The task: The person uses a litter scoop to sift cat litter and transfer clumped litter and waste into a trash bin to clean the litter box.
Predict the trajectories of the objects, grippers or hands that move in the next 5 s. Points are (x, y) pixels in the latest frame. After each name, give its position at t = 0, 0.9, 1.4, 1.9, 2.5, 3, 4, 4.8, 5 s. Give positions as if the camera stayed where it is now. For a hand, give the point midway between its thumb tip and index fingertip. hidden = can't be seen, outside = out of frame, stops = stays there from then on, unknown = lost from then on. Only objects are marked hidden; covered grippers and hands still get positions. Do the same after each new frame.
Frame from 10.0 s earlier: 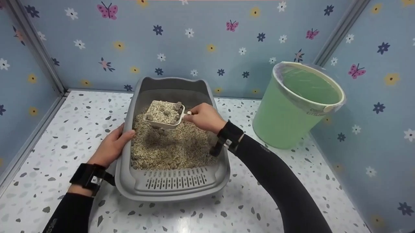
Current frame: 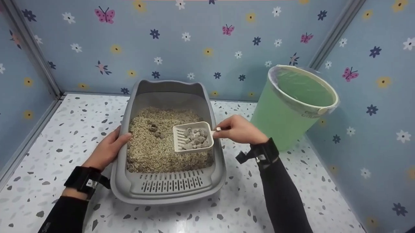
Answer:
white slotted litter scoop: (193, 137) (185, 136) (189, 133) (199, 120) (240, 87) (279, 71) (296, 84) (297, 80) (301, 71)
bunch of gray litter clumps: (195, 138) (187, 138) (192, 135) (202, 120) (243, 88) (282, 73) (297, 87) hidden hidden
right hand: (207, 135) (205, 135) (210, 131) (223, 118) (260, 94) (290, 81) (307, 94) (317, 86) (317, 84)

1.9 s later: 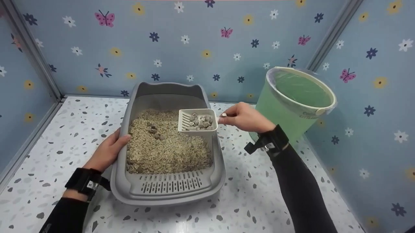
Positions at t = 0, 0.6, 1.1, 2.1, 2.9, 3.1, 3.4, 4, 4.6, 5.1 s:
white slotted litter scoop: (198, 121) (238, 89) (277, 72) (294, 85) (295, 82) (298, 73) (253, 72) (165, 112) (147, 118) (152, 129)
bunch of gray litter clumps: (201, 122) (241, 90) (280, 74) (295, 89) hidden hidden hidden hidden hidden hidden
right hand: (222, 120) (258, 95) (287, 82) (305, 95) (314, 88) (314, 85) (268, 81) (184, 111) (162, 115) (166, 126)

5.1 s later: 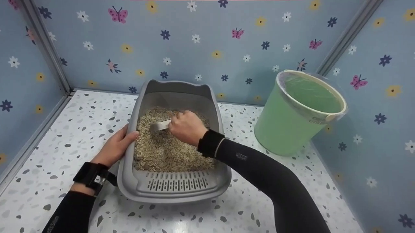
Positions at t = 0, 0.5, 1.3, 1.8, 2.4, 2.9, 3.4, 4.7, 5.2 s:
white slotted litter scoop: (160, 127) (167, 137) (175, 143) (184, 136) (155, 120) (150, 121) (162, 137) (149, 143) (150, 151)
right hand: (174, 124) (183, 133) (193, 134) (201, 130) (174, 120) (163, 125) (177, 132) (161, 136) (167, 139)

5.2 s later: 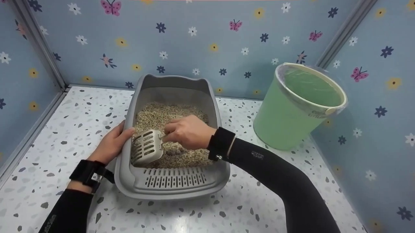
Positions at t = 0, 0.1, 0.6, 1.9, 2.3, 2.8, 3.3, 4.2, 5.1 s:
white slotted litter scoop: (147, 147) (154, 144) (144, 147) (164, 139) (174, 141) (192, 135) (176, 126) (185, 114) (201, 129)
small cluster of dark litter clumps: (174, 151) (174, 151) (174, 151) (174, 151) (182, 151) (191, 152) stops
right hand: (164, 135) (168, 133) (158, 135) (180, 127) (187, 127) (204, 120) (193, 118) (199, 110) (200, 109)

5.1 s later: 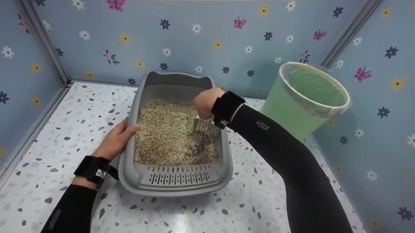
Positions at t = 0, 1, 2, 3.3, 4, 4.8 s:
white slotted litter scoop: (204, 127) (199, 125) (209, 135) (204, 142) (191, 146) (161, 153)
right hand: (204, 107) (205, 106) (216, 116) (214, 128) (197, 139) (174, 151)

